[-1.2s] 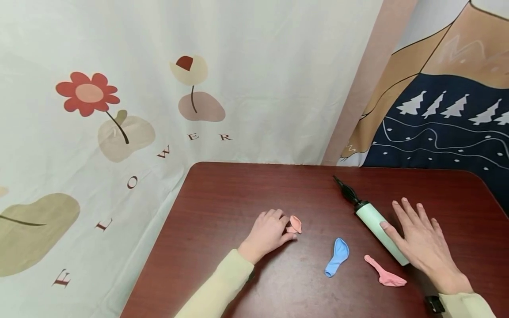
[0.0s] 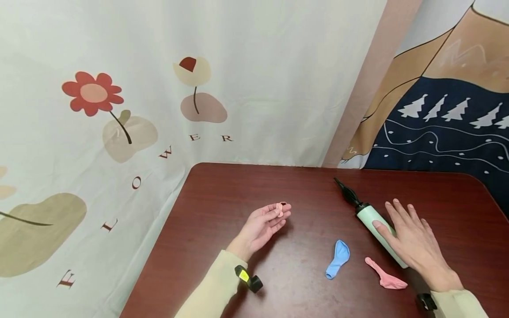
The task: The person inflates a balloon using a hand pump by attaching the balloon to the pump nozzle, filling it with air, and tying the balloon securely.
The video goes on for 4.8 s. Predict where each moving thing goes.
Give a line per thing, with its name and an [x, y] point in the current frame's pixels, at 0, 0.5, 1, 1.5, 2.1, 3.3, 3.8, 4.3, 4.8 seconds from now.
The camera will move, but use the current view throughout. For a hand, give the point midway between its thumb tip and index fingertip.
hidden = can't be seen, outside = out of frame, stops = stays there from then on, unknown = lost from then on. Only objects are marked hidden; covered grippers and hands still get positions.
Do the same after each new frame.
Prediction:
peach-pink balloon: [281, 208] [283, 206] [280, 202] [277, 195] [271, 193] [276, 188] [280, 186] [281, 182] [281, 179]
mint green and black hand pump: [375, 225] [373, 223] [373, 223] [363, 223] [344, 238] [330, 241] [327, 241] [326, 238] [326, 233]
left hand: [276, 208] [278, 204] [278, 201] [273, 194] [268, 191] [284, 190] [282, 191] [286, 189] [286, 187]
right hand: [375, 213] [365, 221] [369, 226] [356, 224] [335, 240] [321, 244] [318, 242] [317, 239] [316, 233]

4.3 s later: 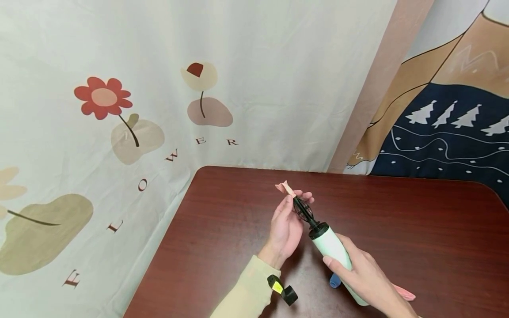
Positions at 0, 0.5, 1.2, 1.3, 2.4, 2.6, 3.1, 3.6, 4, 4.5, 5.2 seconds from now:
peach-pink balloon: [285, 186] [285, 183] [286, 188] [285, 188] [281, 187] [280, 185] [283, 184] [286, 184] [281, 185] [272, 190] [261, 186]
mint green and black hand pump: [330, 245] [330, 239] [334, 237] [334, 237] [332, 238] [329, 238] [327, 240] [328, 239] [324, 239] [317, 241] [307, 236]
left hand: [290, 194] [290, 192] [294, 195] [295, 197] [288, 191] [292, 195] [290, 195] [288, 188] [287, 190] [279, 195] [268, 190]
right hand: [321, 245] [320, 239] [325, 240] [325, 240] [322, 242] [319, 242] [316, 242] [317, 241] [313, 242] [307, 245] [303, 249]

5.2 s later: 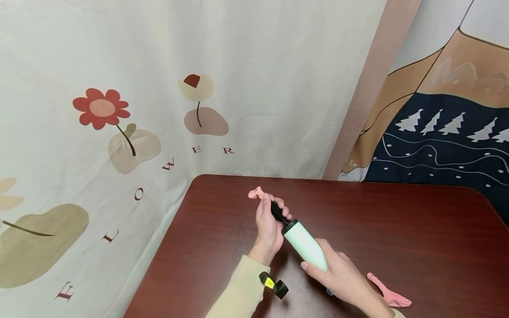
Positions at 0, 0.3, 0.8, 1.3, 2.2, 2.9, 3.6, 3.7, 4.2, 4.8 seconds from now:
peach-pink balloon: [256, 193] [235, 182] [217, 178] [237, 179] [245, 180] [217, 180] [236, 180] [238, 180] [250, 182] [247, 197]
mint green and black hand pump: [302, 241] [297, 244] [310, 254] [297, 242] [295, 238] [306, 254] [296, 246] [295, 244] [296, 236] [294, 244]
left hand: [263, 197] [247, 192] [231, 184] [248, 188] [256, 192] [227, 186] [247, 190] [249, 191] [262, 196] [254, 203]
right hand: [298, 255] [298, 257] [312, 269] [298, 256] [294, 252] [308, 268] [294, 260] [293, 257] [293, 249] [292, 258]

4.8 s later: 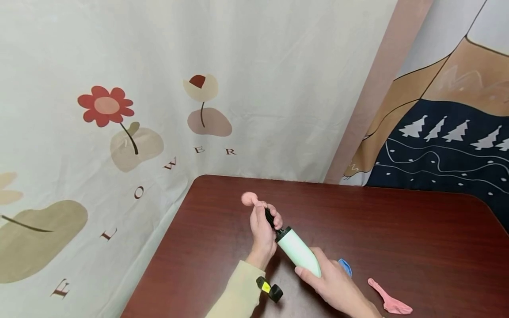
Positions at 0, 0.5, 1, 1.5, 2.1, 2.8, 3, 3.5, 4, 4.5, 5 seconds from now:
peach-pink balloon: [250, 199] [237, 183] [222, 179] [253, 184] [226, 177] [247, 180] [251, 181] [250, 171] [223, 172] [252, 177] [237, 175]
mint green and black hand pump: [295, 247] [299, 249] [308, 258] [298, 242] [304, 259] [296, 242] [295, 239] [298, 237] [308, 259] [298, 236] [300, 245]
left hand: [256, 205] [247, 194] [236, 187] [264, 199] [238, 189] [259, 197] [265, 199] [261, 188] [239, 185] [265, 194] [249, 189]
right hand: [293, 261] [300, 263] [309, 274] [297, 260] [305, 275] [294, 258] [293, 255] [296, 254] [309, 275] [296, 251] [302, 259]

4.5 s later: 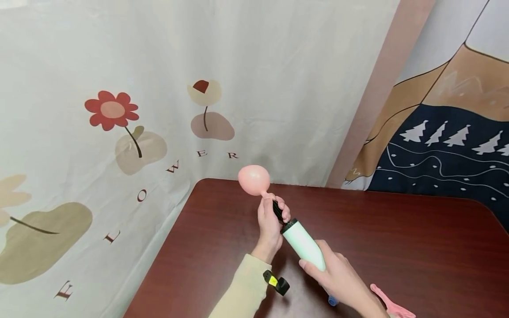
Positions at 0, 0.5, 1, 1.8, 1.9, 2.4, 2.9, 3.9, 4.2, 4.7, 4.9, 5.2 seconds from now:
peach-pink balloon: [254, 180] [239, 178] [237, 176] [244, 182] [237, 178] [238, 179] [249, 182] [243, 177] [250, 181] [237, 177] [223, 176] [221, 181]
mint green and black hand pump: [300, 239] [302, 248] [313, 259] [298, 246] [301, 252] [307, 260] [296, 243] [303, 251] [299, 242] [299, 249] [307, 260] [310, 267]
left hand: [267, 197] [251, 192] [247, 190] [256, 197] [250, 194] [249, 194] [262, 201] [257, 195] [265, 200] [249, 194] [237, 190] [235, 194]
right hand: [298, 255] [304, 263] [313, 272] [299, 262] [303, 267] [309, 272] [295, 255] [304, 263] [298, 254] [302, 263] [313, 275] [314, 280]

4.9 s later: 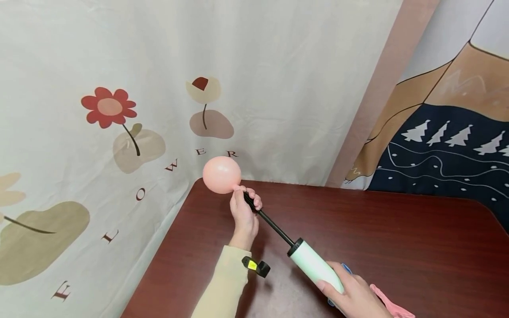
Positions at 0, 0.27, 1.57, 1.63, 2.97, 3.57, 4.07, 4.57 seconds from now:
peach-pink balloon: [222, 175] [221, 180] [233, 180] [230, 179] [246, 189] [223, 179] [240, 179] [241, 180]
mint green and black hand pump: [307, 261] [309, 267] [295, 249] [296, 250] [296, 249] [303, 263] [298, 252] [293, 244]
left hand: [236, 189] [234, 193] [246, 195] [243, 194] [260, 206] [237, 193] [255, 200] [257, 200]
right hand: [312, 275] [314, 281] [298, 262] [299, 264] [297, 262] [306, 277] [298, 266] [295, 259]

